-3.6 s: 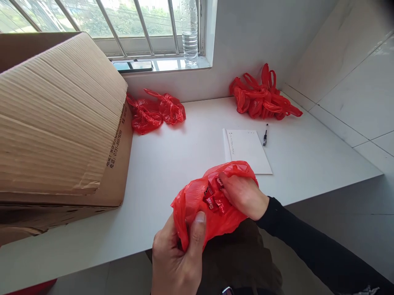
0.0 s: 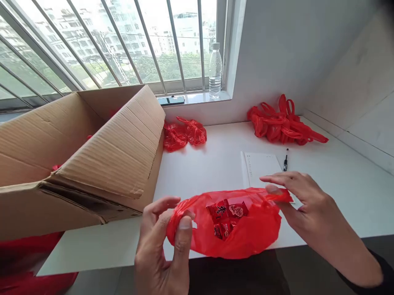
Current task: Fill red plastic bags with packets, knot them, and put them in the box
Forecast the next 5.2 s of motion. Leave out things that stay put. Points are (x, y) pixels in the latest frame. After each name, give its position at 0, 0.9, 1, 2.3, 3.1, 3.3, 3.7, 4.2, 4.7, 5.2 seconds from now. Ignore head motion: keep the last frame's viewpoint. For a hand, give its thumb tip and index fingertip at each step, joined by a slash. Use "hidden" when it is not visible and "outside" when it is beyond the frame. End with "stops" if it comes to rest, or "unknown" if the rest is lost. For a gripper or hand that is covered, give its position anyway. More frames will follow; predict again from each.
red plastic bag of packets: (229, 223) (243, 230) (243, 231) (236, 246) (230, 239) (228, 236) (222, 231) (230, 232) (223, 225) (219, 224)
left hand: (188, 217)/(194, 225) (187, 246)/(184, 246) (183, 223)/(168, 218) (257, 258)/(237, 263) (227, 199)/(228, 216) (219, 190)/(226, 203) (220, 207)/(222, 203) (213, 209)/(222, 195) (195, 226)/(196, 230) (194, 225)/(194, 213)
right hand: (272, 192)/(262, 183) (306, 218)/(305, 213) (308, 217)/(296, 213) (232, 216)/(223, 215) (229, 203)/(225, 198) (234, 206)/(231, 206) (223, 225)/(216, 197) (225, 197)/(222, 208) (252, 186)/(250, 194) (244, 190)/(235, 190)

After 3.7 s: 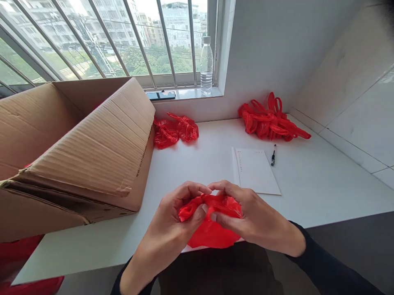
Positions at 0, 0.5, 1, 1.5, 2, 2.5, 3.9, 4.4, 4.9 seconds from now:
red plastic bag of packets: (212, 225) (220, 226) (214, 221) (210, 221) (210, 219) (201, 215) (201, 124) (206, 125) (206, 125)
red plastic bag of packets: hidden hidden hidden hidden hidden hidden hidden (239, 113) (211, 172)
left hand: (208, 202)/(211, 198) (203, 205)/(211, 191) (186, 223)/(187, 227) (185, 222)/(185, 211) (180, 224)/(186, 216) (208, 214)/(209, 194) unknown
right hand: (212, 219)/(205, 193) (214, 192)/(211, 203) (241, 181)/(239, 189) (233, 185)/(225, 186) (242, 181)/(235, 183) (219, 217)/(207, 196) (203, 122)/(206, 114) (235, 122)/(238, 120) (228, 182)/(219, 174)

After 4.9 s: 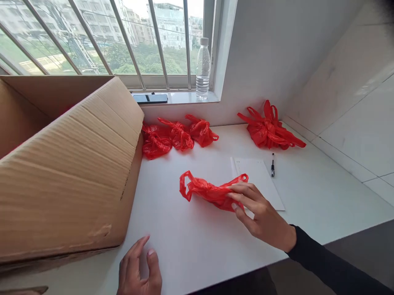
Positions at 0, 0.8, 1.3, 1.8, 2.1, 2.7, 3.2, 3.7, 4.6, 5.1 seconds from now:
red plastic bag of packets: (214, 193) (224, 245) (219, 251) (235, 255) (232, 255) (235, 257) (238, 258) (234, 263) (225, 272) (218, 265)
right hand: (236, 205)/(225, 196) (253, 247)/(250, 249) (264, 236)/(258, 228) (250, 270)/(246, 256) (262, 251)/(265, 254) (259, 242)/(260, 248) (259, 235)/(256, 241) outside (246, 274)/(227, 267) (225, 252)/(216, 255)

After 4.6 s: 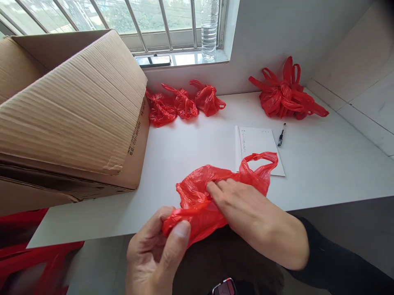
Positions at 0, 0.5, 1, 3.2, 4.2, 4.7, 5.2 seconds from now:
left hand: (184, 217)/(186, 226) (178, 220)/(168, 190) (184, 221)/(167, 193) (180, 214)/(170, 188) (192, 214)/(182, 191) (195, 213)/(179, 188) (197, 214)/(179, 189)
right hand: (227, 207)/(212, 203) (213, 196)/(206, 198) (204, 192)/(204, 199) (205, 187)/(202, 191) (217, 187)/(208, 187) (230, 201)/(223, 198) unknown

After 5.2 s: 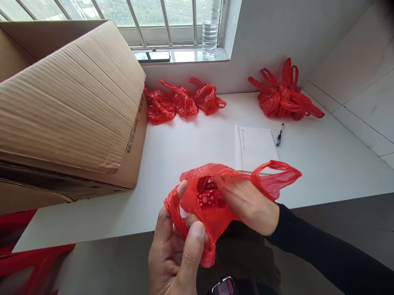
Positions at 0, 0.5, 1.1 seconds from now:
left hand: (202, 214)/(182, 188) (208, 213)/(194, 186) (209, 212)/(194, 186)

